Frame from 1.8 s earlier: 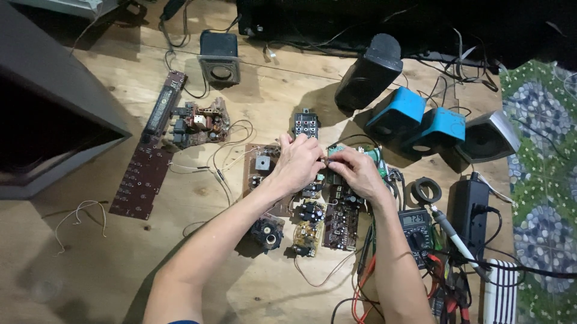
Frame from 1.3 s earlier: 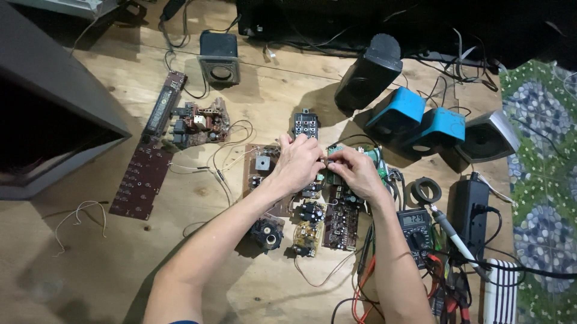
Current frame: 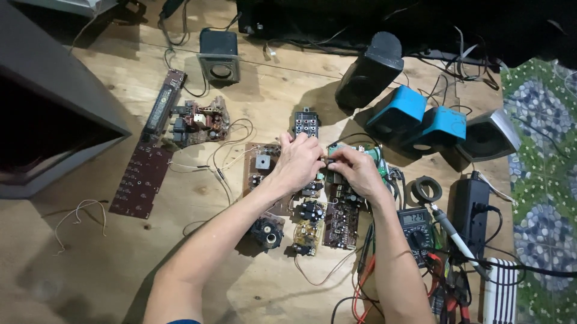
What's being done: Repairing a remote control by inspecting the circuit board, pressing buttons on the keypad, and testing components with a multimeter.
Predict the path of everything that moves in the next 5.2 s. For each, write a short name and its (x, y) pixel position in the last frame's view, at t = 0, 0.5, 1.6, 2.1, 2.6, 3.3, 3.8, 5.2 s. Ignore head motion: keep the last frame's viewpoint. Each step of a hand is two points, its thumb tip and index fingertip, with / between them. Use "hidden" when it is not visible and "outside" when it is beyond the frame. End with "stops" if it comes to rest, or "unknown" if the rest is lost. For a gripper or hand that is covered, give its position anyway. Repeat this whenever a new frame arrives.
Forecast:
left hand: (324, 166)/(318, 158) (323, 164)/(319, 157) (325, 161)/(319, 155) (303, 143)/(303, 142) (316, 145)/(315, 111) (326, 161)/(321, 151) (322, 165)/(315, 154) (321, 164)/(314, 156)

